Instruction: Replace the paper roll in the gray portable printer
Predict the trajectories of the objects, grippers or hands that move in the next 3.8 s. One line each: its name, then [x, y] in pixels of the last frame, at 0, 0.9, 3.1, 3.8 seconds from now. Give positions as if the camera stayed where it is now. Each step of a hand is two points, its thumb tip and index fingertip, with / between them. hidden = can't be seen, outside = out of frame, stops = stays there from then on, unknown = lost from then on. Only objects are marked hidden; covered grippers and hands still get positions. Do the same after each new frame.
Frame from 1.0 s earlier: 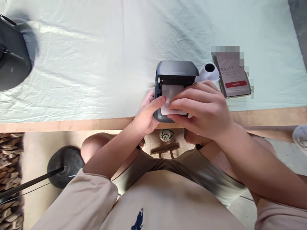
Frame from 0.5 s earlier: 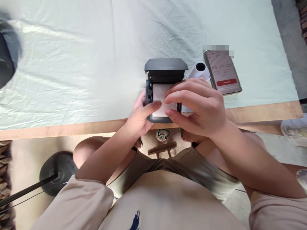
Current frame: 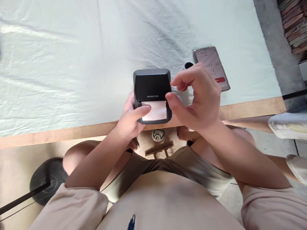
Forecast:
gray portable printer: [153, 97] [151, 99] [159, 99] [159, 98]
thick white paper roll: [154, 110] [151, 115] [263, 47] [245, 64]
thin white paper roll with wide black core: [188, 66] [188, 66] [188, 66] [182, 74]
left hand: [155, 104]/[149, 92] [133, 81]/[150, 88] [149, 89]/[155, 95] [146, 88]/[154, 93]
right hand: [172, 94]/[167, 92] [160, 99]/[157, 67] [237, 63]/[256, 39] [173, 82]/[181, 63]

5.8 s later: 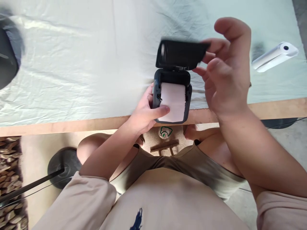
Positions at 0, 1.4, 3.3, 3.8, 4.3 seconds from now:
thick white paper roll: [275, 57] [275, 57] [275, 57] [276, 51] [237, 52]
thin white paper roll with wide black core: [173, 99] [173, 101] hidden hidden [295, 64]
left hand: [176, 105]/[164, 83] [156, 80]/[171, 85] [156, 82]/[165, 87] [157, 80]/[165, 85] [160, 81]/[167, 87]
right hand: [210, 61]/[200, 27] [183, 85]/[192, 68] unknown

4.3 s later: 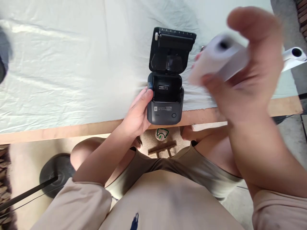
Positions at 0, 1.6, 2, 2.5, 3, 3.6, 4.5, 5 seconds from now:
gray portable printer: [165, 96] [162, 100] [165, 99] [167, 98] stops
thick white paper roll: [218, 59] [161, 116] [166, 113] [167, 103] [172, 101] [178, 98] [249, 58] [252, 59]
thin white paper roll with wide black core: [293, 58] [293, 58] [293, 58] [293, 58] [293, 58] [293, 58] [293, 58] [279, 60]
left hand: [153, 85]/[160, 90] [159, 93]/[159, 85] [142, 84]/[159, 86] [151, 84]/[166, 88] [161, 90]/[166, 92] [160, 90]/[163, 91] [157, 85]/[159, 94] [156, 87]/[160, 93]
right hand: [185, 83]/[190, 24] [156, 103]/[159, 79] [167, 100]/[161, 78] [179, 85]/[185, 73] [177, 102]/[166, 90] [183, 105]/[173, 84] [236, 65]/[257, 38] [253, 61]/[286, 47]

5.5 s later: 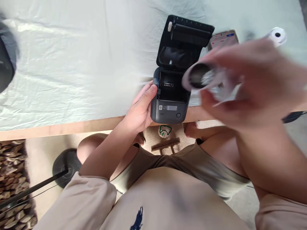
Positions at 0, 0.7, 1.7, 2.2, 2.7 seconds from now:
thin white paper roll with wide black core: [206, 77] [164, 94] [161, 116] [161, 115] [170, 97]
left hand: [156, 82]/[163, 84] [160, 82]/[163, 85] [162, 85]/[164, 85] [145, 77]/[159, 83] [157, 81]/[167, 84]
right hand: [207, 74]/[211, 62] [163, 106]/[168, 105] [164, 96]/[165, 72] [171, 106]/[162, 71] [189, 80]/[191, 71]

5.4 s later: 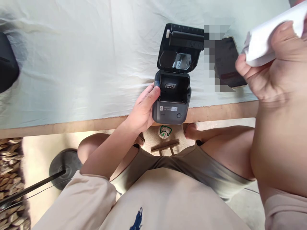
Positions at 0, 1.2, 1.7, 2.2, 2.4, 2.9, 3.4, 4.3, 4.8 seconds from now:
gray portable printer: [172, 95] [160, 95] [157, 80] [157, 80] [157, 80] [157, 80] [157, 80] [161, 94] [159, 92]
thick white paper roll: [273, 38] [203, 75] [164, 102] [156, 101] [156, 98] [165, 119] [210, 80] [186, 85] [191, 78]
left hand: [160, 80]/[166, 86] [151, 83]/[145, 95] [174, 115]/[160, 72] [181, 87]/[163, 79] [178, 83]/[158, 75] [188, 97]/[180, 103] [152, 95]/[161, 88] [154, 88]/[152, 90] [147, 75]/[158, 80]
right hand: [270, 31]/[280, 10] [188, 91]/[202, 63] [182, 109]/[172, 115] [171, 118]/[162, 120] [173, 117]/[167, 119] [175, 126]/[175, 115] [185, 100]/[199, 77] [180, 90]/[177, 69] [190, 80]/[189, 64]

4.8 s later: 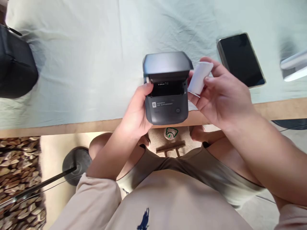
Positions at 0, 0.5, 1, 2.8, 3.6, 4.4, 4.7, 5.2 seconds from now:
gray portable printer: [166, 93] [167, 96] [170, 97] [172, 98] [175, 99] [174, 99] [174, 99] [177, 97]
thick white paper roll: [200, 78] [217, 86] [227, 65] [174, 97] [176, 117] [175, 114] [173, 114] [179, 102]
left hand: [154, 76]/[165, 81] [149, 69]/[172, 85] [158, 74]/[174, 82] [170, 84]/[170, 88] [178, 111]/[166, 80] [159, 79]/[173, 87] [155, 79]/[171, 86] [164, 82]/[174, 86]
right hand: [199, 80]/[198, 63] [194, 98]/[199, 74] [208, 71]/[237, 21] [174, 101]/[178, 107] [204, 69]/[185, 64] [180, 98]/[177, 74] [177, 111]/[176, 75] [173, 106]/[178, 71]

